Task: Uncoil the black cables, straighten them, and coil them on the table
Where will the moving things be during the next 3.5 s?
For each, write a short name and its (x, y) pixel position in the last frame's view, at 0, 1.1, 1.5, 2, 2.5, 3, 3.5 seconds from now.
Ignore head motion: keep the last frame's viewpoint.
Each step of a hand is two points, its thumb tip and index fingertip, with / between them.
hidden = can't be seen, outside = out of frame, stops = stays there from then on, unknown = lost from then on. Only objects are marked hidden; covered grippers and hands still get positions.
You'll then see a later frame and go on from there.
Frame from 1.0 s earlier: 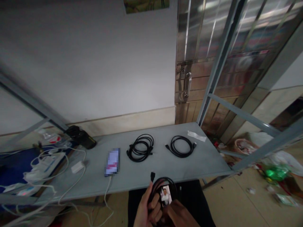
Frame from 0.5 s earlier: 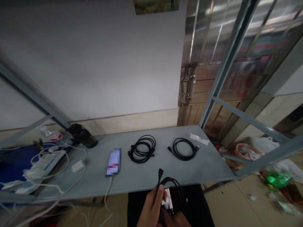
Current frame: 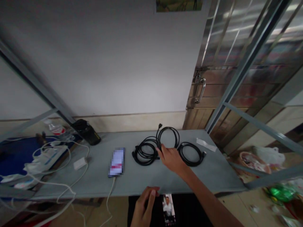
black cable: (168, 139) (146, 153) (148, 150) stops
black cable: (191, 154) (191, 154) (192, 154) (194, 153) (195, 152) (195, 153) (184, 169)
left hand: (155, 193)/(160, 191) (142, 169)/(142, 158) (146, 167)/(147, 161) (148, 162)/(148, 157) (151, 162)/(148, 154) (153, 167)/(151, 159) (183, 177)/(184, 174)
right hand: (157, 150)/(159, 146) (145, 171)/(143, 164) (188, 164)/(190, 162) (189, 162)/(190, 163) (189, 162)/(190, 162) (190, 162)/(190, 164) (182, 180)/(176, 174)

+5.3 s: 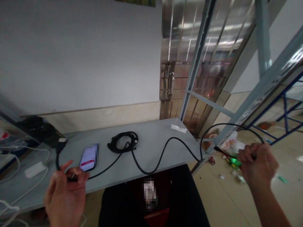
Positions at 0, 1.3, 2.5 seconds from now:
black cable: (159, 161) (139, 141) (128, 141)
right hand: (261, 141)/(253, 152) (135, 155)/(130, 149) (122, 157)/(126, 149)

